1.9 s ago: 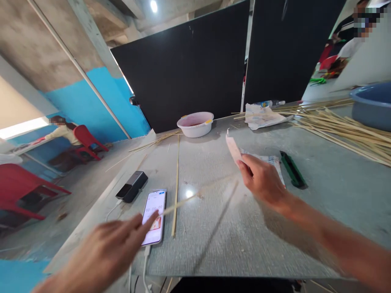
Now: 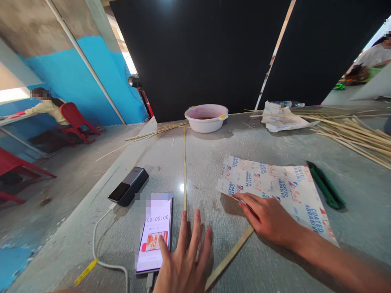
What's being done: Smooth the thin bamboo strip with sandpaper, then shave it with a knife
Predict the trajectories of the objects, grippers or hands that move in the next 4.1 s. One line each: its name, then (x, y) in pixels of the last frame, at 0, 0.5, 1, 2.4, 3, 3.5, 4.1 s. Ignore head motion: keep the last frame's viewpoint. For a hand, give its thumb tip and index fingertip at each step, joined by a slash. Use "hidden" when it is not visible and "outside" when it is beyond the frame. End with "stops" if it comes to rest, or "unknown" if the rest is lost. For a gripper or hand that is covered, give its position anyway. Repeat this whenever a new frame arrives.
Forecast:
thin bamboo strip: (229, 257) (229, 257) (229, 257) (239, 236) (229, 214) (231, 214) (230, 217)
left hand: outside/(210, 228) outside/(209, 228) (202, 280)/(207, 225) (233, 280)/(228, 246) (228, 259)/(221, 246) (240, 261)/(230, 233) (235, 258)/(224, 239)
right hand: (243, 204)/(231, 198) (242, 204)/(232, 199) (242, 204)/(232, 200) (246, 202)/(234, 197) (246, 202)/(237, 205) (249, 203)/(237, 202) (245, 205)/(239, 211)

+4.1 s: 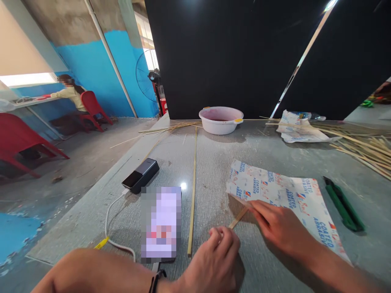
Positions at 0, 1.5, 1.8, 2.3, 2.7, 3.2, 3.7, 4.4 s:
thin bamboo strip: (236, 221) (225, 233) (225, 233) (225, 233) (225, 233) (234, 220) (239, 218) (235, 222)
printed sandpaper sheet: (283, 198) (276, 198) (275, 198) (275, 198) (275, 197) (274, 197) (286, 194) (274, 201)
left hand: (239, 261)/(228, 241) (218, 264)/(213, 223) (208, 240)/(204, 201) (177, 199)/(168, 180) (183, 188)/(174, 173) (246, 260)/(231, 228) (248, 266)/(237, 227) (248, 264)/(238, 228)
right hand: (253, 211)/(246, 216) (249, 215)/(240, 220) (250, 215)/(238, 217) (248, 215)/(240, 219) (248, 215)/(240, 220) (249, 217)/(240, 222) (254, 213)/(242, 215) (254, 215)/(240, 214)

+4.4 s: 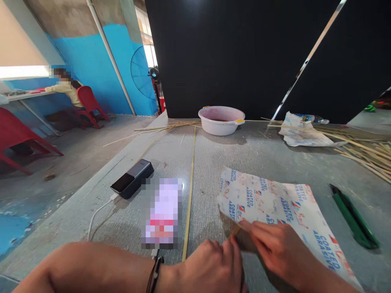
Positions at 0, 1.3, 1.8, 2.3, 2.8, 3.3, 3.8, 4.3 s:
printed sandpaper sheet: (278, 211) (283, 209) (286, 208) (295, 205) (307, 199) (304, 197) (304, 197) (295, 197)
left hand: (249, 284)/(238, 240) (236, 283)/(234, 241) (239, 283)/(236, 239) (240, 286)/(235, 239) (241, 285)/(236, 240) (239, 285)/(236, 239) (241, 285)/(237, 239) (247, 288)/(239, 238)
right hand: (256, 225)/(240, 223) (260, 224)/(252, 231) (261, 218)/(255, 226) (257, 210)/(249, 207) (269, 220)/(248, 217) (257, 206)/(251, 211) (264, 220)/(245, 217) (258, 214)/(245, 217)

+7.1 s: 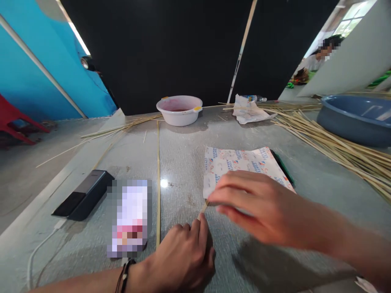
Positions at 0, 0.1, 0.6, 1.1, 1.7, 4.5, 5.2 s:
thin bamboo strip: hidden (203, 209) (206, 212) (206, 211) (193, 241) hidden (209, 208)
printed sandpaper sheet: (246, 167) (246, 170) (253, 175) (257, 174) (260, 177) (258, 177) (257, 180)
right hand: (224, 214)/(213, 212) (217, 196)/(211, 194) (216, 192)/(210, 197) (221, 192)/(213, 198) (219, 193)/(211, 198) (217, 192)/(213, 198) (219, 192)/(210, 192)

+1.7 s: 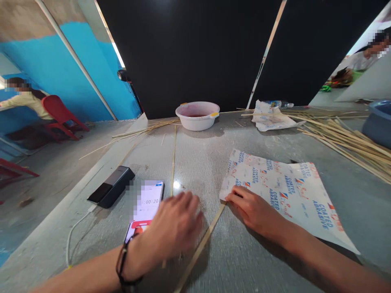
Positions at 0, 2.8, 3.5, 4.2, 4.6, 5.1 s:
thin bamboo strip: (201, 247) hidden (220, 216) (217, 220) (219, 217) (218, 217)
printed sandpaper sheet: (280, 191) (277, 191) (276, 194) (270, 195) (271, 189) (280, 191)
right hand: (231, 202)/(223, 206) (229, 200)/(225, 206) (231, 201)/(222, 199) (233, 205)/(220, 207) (233, 205)/(222, 208) (236, 196)/(226, 199)

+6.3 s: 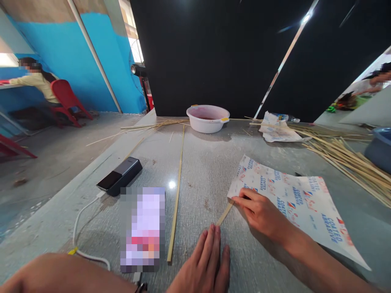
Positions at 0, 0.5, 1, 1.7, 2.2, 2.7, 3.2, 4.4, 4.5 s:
thin bamboo strip: (223, 216) (220, 218) (216, 227) (218, 222) (218, 221) (217, 223) (217, 223) (217, 223) (216, 228)
printed sandpaper sheet: (291, 200) (288, 197) (276, 207) (280, 198) (279, 196) (276, 198) (280, 201) (267, 192) (265, 192)
right hand: (238, 205)/(227, 208) (240, 202)/(230, 205) (232, 211)/(225, 219) (234, 212)/(224, 218) (233, 211)/(225, 218) (233, 212)/(224, 219) (236, 213)/(224, 218) (231, 214)/(222, 218) (226, 213)/(220, 212)

